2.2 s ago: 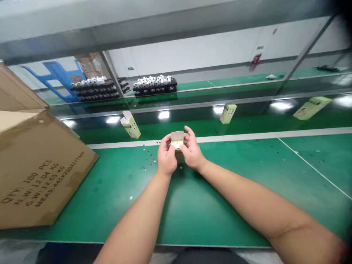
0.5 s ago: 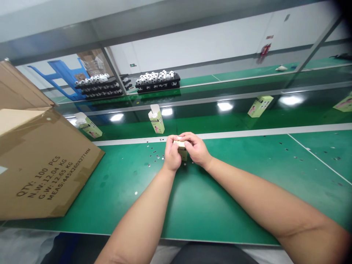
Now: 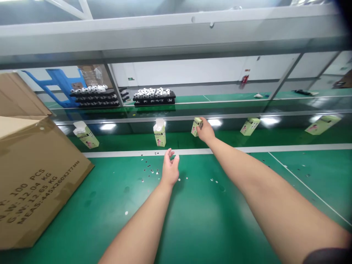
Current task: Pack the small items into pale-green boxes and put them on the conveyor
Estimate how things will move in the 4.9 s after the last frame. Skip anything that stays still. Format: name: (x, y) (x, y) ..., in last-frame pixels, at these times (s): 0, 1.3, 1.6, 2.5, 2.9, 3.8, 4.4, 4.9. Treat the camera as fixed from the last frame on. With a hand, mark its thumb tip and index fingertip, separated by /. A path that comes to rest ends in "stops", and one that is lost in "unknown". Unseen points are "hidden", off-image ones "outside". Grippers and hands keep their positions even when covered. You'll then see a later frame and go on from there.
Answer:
pale-green small box: (196, 127) (262, 128) stops
pale-green small box: (160, 134) (172, 154) (175, 156) (183, 160) (183, 166) stops
left hand: (176, 155)/(171, 150) (174, 155)/(168, 148) (175, 156)/(173, 153) (174, 159)/(170, 150) (174, 158)/(176, 156) stops
right hand: (197, 128)/(200, 120) (175, 160)/(179, 145) (177, 160)/(178, 149) (180, 156)/(183, 145) (181, 156)/(179, 156) (180, 158)/(176, 156) stops

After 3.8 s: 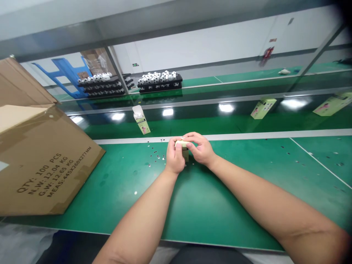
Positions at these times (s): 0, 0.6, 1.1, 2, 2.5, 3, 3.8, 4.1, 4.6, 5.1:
pale-green small box: (183, 150) (183, 150) (185, 151) (206, 111) (215, 110) stops
pale-green small box: (142, 121) (142, 121) (142, 121) (142, 121) (171, 118) (178, 141) (181, 145) (187, 148) (185, 149) (183, 148)
left hand: (179, 143)/(182, 140) (176, 142)/(181, 142) (178, 142)/(180, 142) (184, 142)/(178, 135) (176, 140)/(170, 135) (181, 142)/(181, 137) (173, 139)/(182, 135) (181, 142)/(179, 134) (181, 144)/(180, 140) (180, 141)/(181, 141)
right hand: (185, 144)/(182, 142) (184, 144)/(182, 144) (183, 144)/(182, 143) (206, 117)/(212, 101) (170, 125)/(173, 115) (179, 155)/(180, 139) (183, 143)/(179, 136) (183, 142)/(179, 139) (184, 146)/(178, 141) (182, 143)/(178, 141)

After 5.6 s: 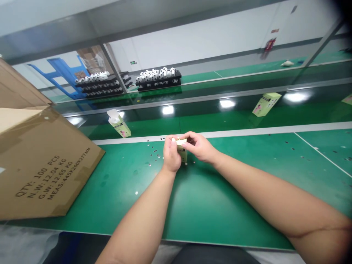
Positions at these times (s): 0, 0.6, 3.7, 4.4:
pale-green small box: (181, 149) (182, 144) (314, 82) (314, 82)
pale-green small box: (120, 125) (120, 125) (120, 125) (170, 131)
left hand: (174, 140)/(179, 140) (179, 140)/(170, 131) (185, 142)/(184, 141) (176, 138)/(166, 130)
right hand: (181, 144)/(179, 140) (185, 148)/(180, 133) (218, 103)/(241, 68) (171, 146)/(171, 129)

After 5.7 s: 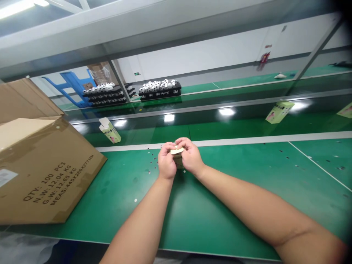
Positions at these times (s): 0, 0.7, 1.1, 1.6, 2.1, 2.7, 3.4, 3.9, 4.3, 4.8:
pale-green small box: (178, 157) (173, 158) (176, 154) (174, 156) (174, 155) (175, 150) (201, 107) stops
pale-green small box: (111, 131) (111, 131) (111, 131) (111, 131) (111, 131) (111, 131) (111, 131) (111, 131) (150, 123) (159, 146)
left hand: (174, 151)/(174, 148) (174, 150)/(176, 148) (180, 152)/(176, 144) (174, 150)/(176, 146) (171, 151)/(175, 147) (173, 148)/(168, 141) (183, 150)/(180, 145) (182, 150)/(181, 146) (172, 147)/(169, 143) (168, 146)/(177, 141)
right hand: (179, 149)/(177, 148) (179, 153)/(175, 151) (183, 154)/(178, 145) (180, 151)/(176, 148) (179, 159)/(176, 151) (182, 154)/(179, 142) (204, 131)/(204, 129) (190, 131)/(192, 122) (158, 132)/(161, 125) (183, 145)/(177, 144)

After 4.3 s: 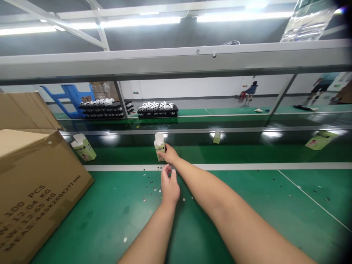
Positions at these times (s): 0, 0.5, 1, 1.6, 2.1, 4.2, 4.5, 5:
pale-green small box: (160, 148) (184, 178) (194, 177) (194, 181) (186, 179) (240, 141) stops
pale-green small box: (84, 149) (84, 149) (84, 149) (84, 149) (84, 149) (163, 147) (181, 169) (185, 178)
left hand: (172, 170)/(169, 166) (171, 171)/(178, 164) (179, 172)/(178, 168) (181, 172)/(181, 169) (179, 172)/(179, 171) (186, 184)/(186, 184) (181, 175)/(174, 162) (178, 174)/(176, 163)
right hand: (157, 153)/(160, 145) (185, 170)/(178, 168) (183, 171)/(183, 168) (185, 172)/(182, 169) (183, 174)/(183, 170) (165, 149)/(167, 144) (185, 168)/(179, 163) (182, 173)/(180, 168)

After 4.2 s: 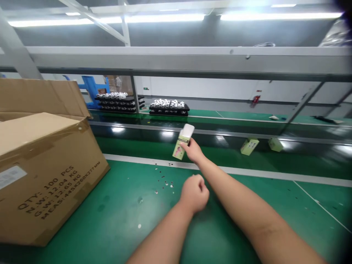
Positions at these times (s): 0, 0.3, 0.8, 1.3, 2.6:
pale-green small box: (182, 144) (207, 168) (210, 177) (214, 180) (208, 181)
left hand: (201, 183)/(201, 183) (198, 173)/(190, 160) (194, 172)/(192, 161) (200, 176)/(195, 171) (193, 172)/(191, 164)
right hand: (180, 146)/(182, 142) (202, 167)/(194, 162) (197, 171)/(195, 167) (201, 174)/(198, 166) (195, 185)/(192, 168)

